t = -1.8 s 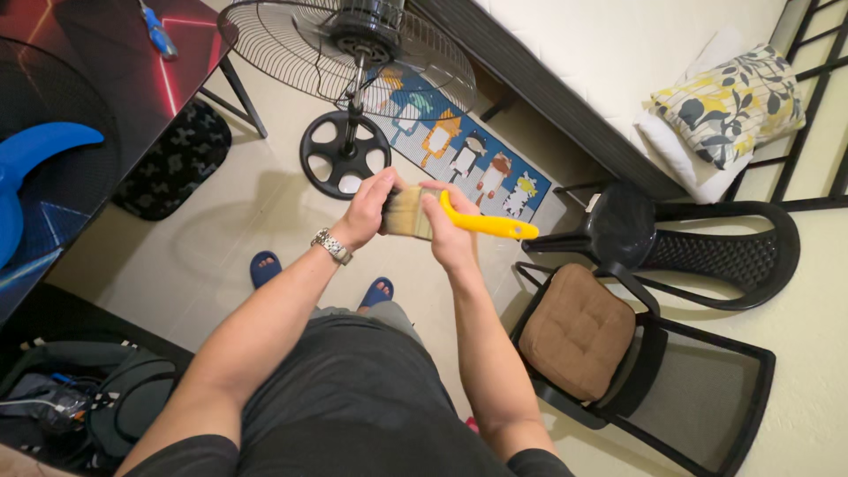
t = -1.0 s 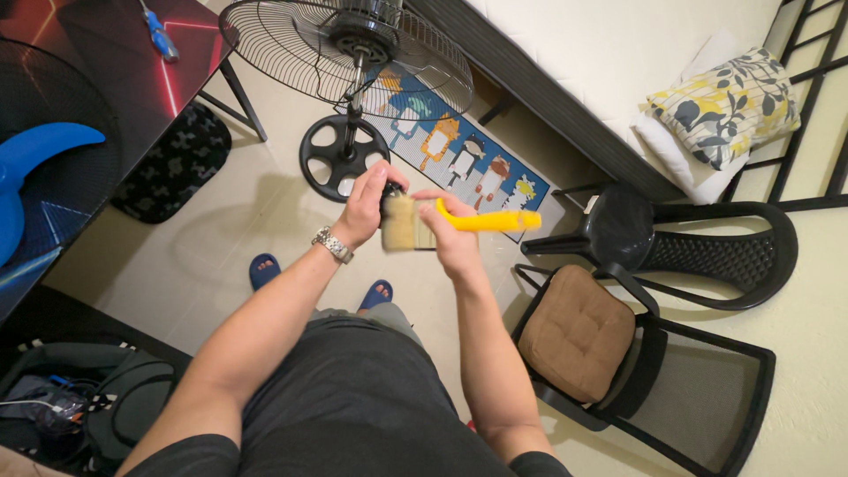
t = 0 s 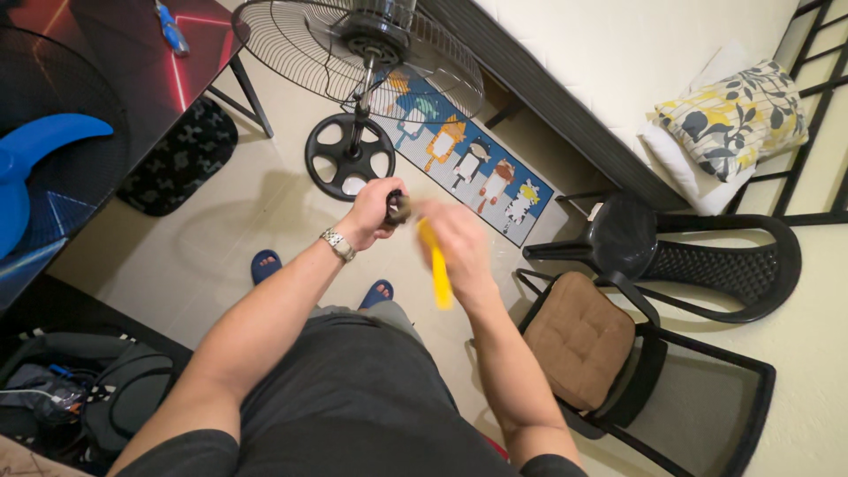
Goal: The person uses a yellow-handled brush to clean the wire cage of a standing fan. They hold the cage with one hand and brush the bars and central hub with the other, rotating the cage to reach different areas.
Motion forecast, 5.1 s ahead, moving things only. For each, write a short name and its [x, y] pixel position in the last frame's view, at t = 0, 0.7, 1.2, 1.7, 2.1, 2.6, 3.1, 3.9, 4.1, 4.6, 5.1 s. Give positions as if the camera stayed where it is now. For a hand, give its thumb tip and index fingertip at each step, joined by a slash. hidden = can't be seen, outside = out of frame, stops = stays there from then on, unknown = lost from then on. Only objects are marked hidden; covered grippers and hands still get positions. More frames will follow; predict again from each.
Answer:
yellow-handled paintbrush: [428, 238] [426, 240] [430, 234] [486, 223] [439, 230] [430, 228] [469, 221] [437, 220] [418, 225] [440, 263] [415, 268]
black plastic ring nut: [396, 207] [399, 202] [398, 202] [395, 211] [396, 210] [390, 209] [372, 200] [382, 191] [364, 189] [368, 187] [386, 197]
left hand: [397, 183]/[401, 197] [396, 183]/[408, 198] [397, 185]/[406, 202] [407, 194]/[398, 195] [380, 166]/[417, 193] [367, 166]/[408, 195] [344, 157]/[382, 174] [364, 181]/[397, 181] [340, 155]/[382, 159] [338, 153]/[371, 134] [364, 160]/[393, 151]
right hand: [423, 231]/[419, 211] [400, 237]/[400, 218] [403, 231]/[404, 211] [463, 201]/[467, 188] [414, 225]/[414, 211] [406, 234]/[402, 220] [445, 202]/[453, 196] [411, 207]/[401, 203] [396, 221]/[397, 211] [422, 244]/[397, 211] [409, 261]/[382, 220]

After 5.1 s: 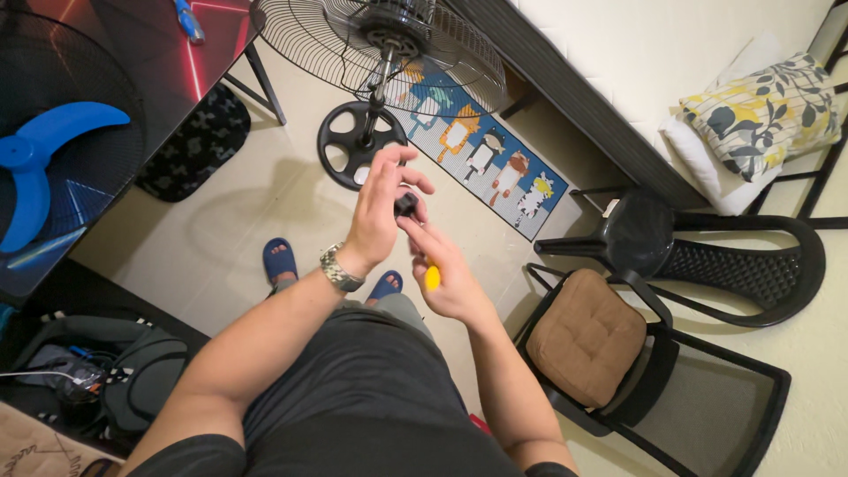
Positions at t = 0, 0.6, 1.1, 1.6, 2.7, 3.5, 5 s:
yellow-handled paintbrush: [432, 276] [459, 304] [487, 333] [504, 344] [501, 321] [476, 238] [257, 142]
black plastic ring nut: [405, 204] [426, 244] [451, 292] [456, 297] [450, 272] [372, 178] hidden
left hand: [385, 166]/[414, 156] [407, 207]/[426, 216] [429, 321]/[438, 263] [430, 331]/[427, 277] [432, 314]/[425, 254] [342, 187]/[375, 144] [27, 129]/[2, 120]
right hand: [426, 267]/[400, 226] [426, 264]/[442, 254] [466, 312]/[481, 298] [479, 310]/[495, 312] [475, 292]/[484, 275] [503, 200]/[477, 170] [238, 122]/[230, 124]

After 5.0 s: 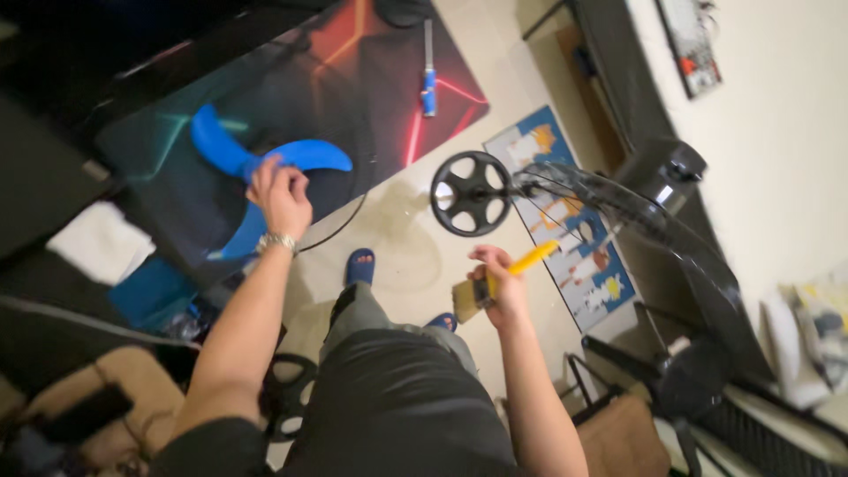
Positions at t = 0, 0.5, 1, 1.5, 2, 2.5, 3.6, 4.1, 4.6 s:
yellow-handled paintbrush: [498, 278] [453, 293] [507, 313] [667, 339] [694, 323] [679, 364] outside outside [622, 458]
black wire rear fan cage: [623, 219] [623, 219] [623, 219] [623, 219] [633, 242] [603, 303] [590, 392] [641, 401] [572, 354]
left hand: [305, 179]/[294, 169] [445, 224]/[482, 251] [520, 255]/[537, 294] [630, 226]/[671, 192] [610, 235]/[667, 234] [571, 326]/[621, 331] [542, 414]/[539, 405] [650, 438]/[683, 428] [482, 370]/[512, 377]
right hand: [489, 254]/[479, 250] [464, 278]/[461, 241] [514, 303]/[542, 276] [669, 324]/[708, 327] [693, 324]/[705, 310] [680, 355]/[695, 343] outside [680, 471]/[672, 473] [650, 445]/[636, 444]

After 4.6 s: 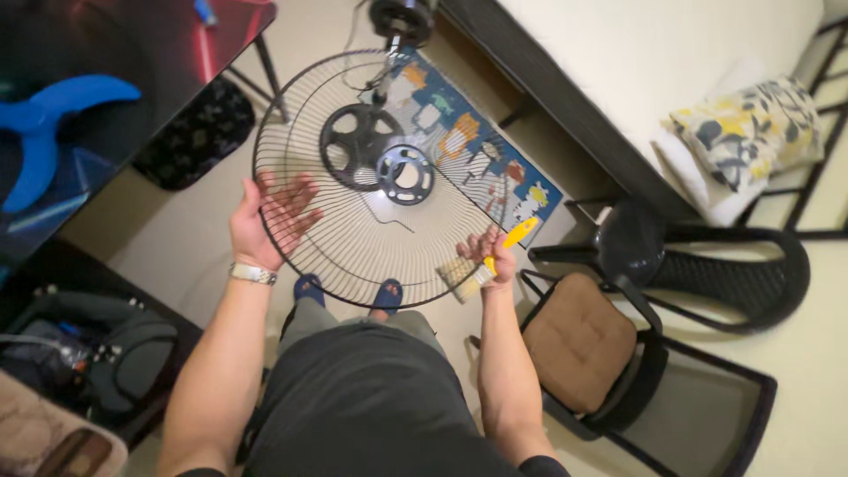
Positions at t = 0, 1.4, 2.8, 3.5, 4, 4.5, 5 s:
yellow-handled paintbrush: [488, 262] [281, 130] [253, 169] [272, 156] [268, 147] [233, 143] [246, 160]
black wire rear fan cage: [395, 175] [105, 196] [221, 161] [229, 150] [229, 134] [212, 142] [210, 151]
left hand: [244, 179]/[280, 175] outside/[12, 248] [110, 231]/[155, 191] [104, 221]/[152, 182] [107, 201]/[157, 160] [101, 210]/[149, 169] [103, 214]/[149, 173]
right hand: [507, 236]/[495, 242] [259, 110]/[262, 120] [236, 157]/[231, 149] [251, 157]/[246, 137] [245, 152]/[237, 138] [209, 148]/[204, 131] [219, 158]/[214, 143]

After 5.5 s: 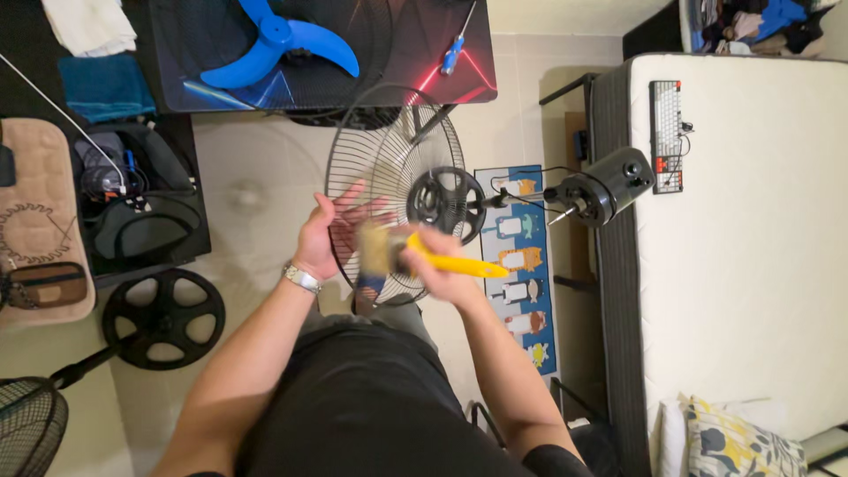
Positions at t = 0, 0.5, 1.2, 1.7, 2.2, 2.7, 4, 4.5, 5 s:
yellow-handled paintbrush: [424, 256] [427, 249] [447, 241] [455, 247] [478, 246] [479, 237] [490, 232] [470, 242] [459, 252]
black wire rear fan cage: [413, 196] [397, 188] [426, 195] [428, 204] [431, 205] [430, 198] [438, 205] stops
left hand: [317, 189]/[363, 182] [314, 186]/[362, 174] [325, 181]/[372, 179] [333, 194]/[384, 194] [335, 192]/[386, 193] [321, 181]/[373, 183] [320, 184]/[373, 186] [340, 188]/[389, 184] [375, 195]/[413, 192]
right hand: [417, 242]/[413, 225] [414, 244]/[412, 224] [428, 237]/[429, 216] [433, 239]/[437, 220] [467, 228]/[469, 213] [464, 225]/[462, 209] [490, 210]/[484, 206] [451, 223]/[449, 212] [442, 233]/[440, 221]

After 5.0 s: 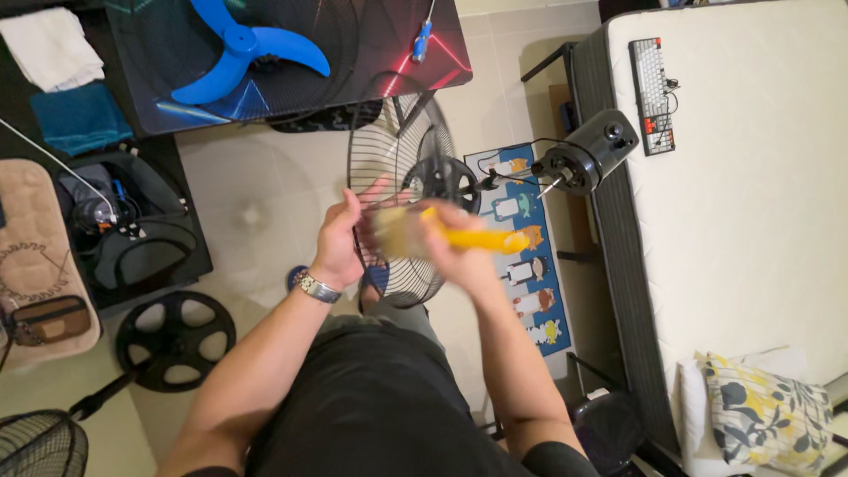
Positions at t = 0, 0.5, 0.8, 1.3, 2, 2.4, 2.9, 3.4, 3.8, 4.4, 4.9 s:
yellow-handled paintbrush: [440, 233] [438, 247] [448, 245] [487, 228] [463, 235] [490, 219] [485, 216] [488, 212] [484, 198] [481, 197] [484, 190]
black wire rear fan cage: [411, 189] [415, 188] [418, 192] [425, 184] [430, 183] [437, 176] [432, 183] [427, 183] [425, 181] [435, 164] [416, 169]
left hand: [349, 187]/[390, 180] [371, 190]/[403, 186] [368, 187]/[402, 185] [348, 172]/[387, 170] [364, 174]/[400, 177] [368, 188]/[401, 193] [359, 186]/[393, 193] [352, 186]/[386, 192] [371, 199]/[399, 199] [377, 206]/[401, 207] [334, 189]/[366, 185]
right hand: [420, 217]/[417, 205] [423, 226]/[420, 213] [431, 228]/[428, 215] [475, 207]/[467, 196] [441, 221]/[438, 214] [471, 198]/[471, 185] [464, 192]/[464, 179] [471, 193]/[463, 182] [468, 177]/[465, 172] [468, 178]/[473, 170] [474, 172]/[471, 164]

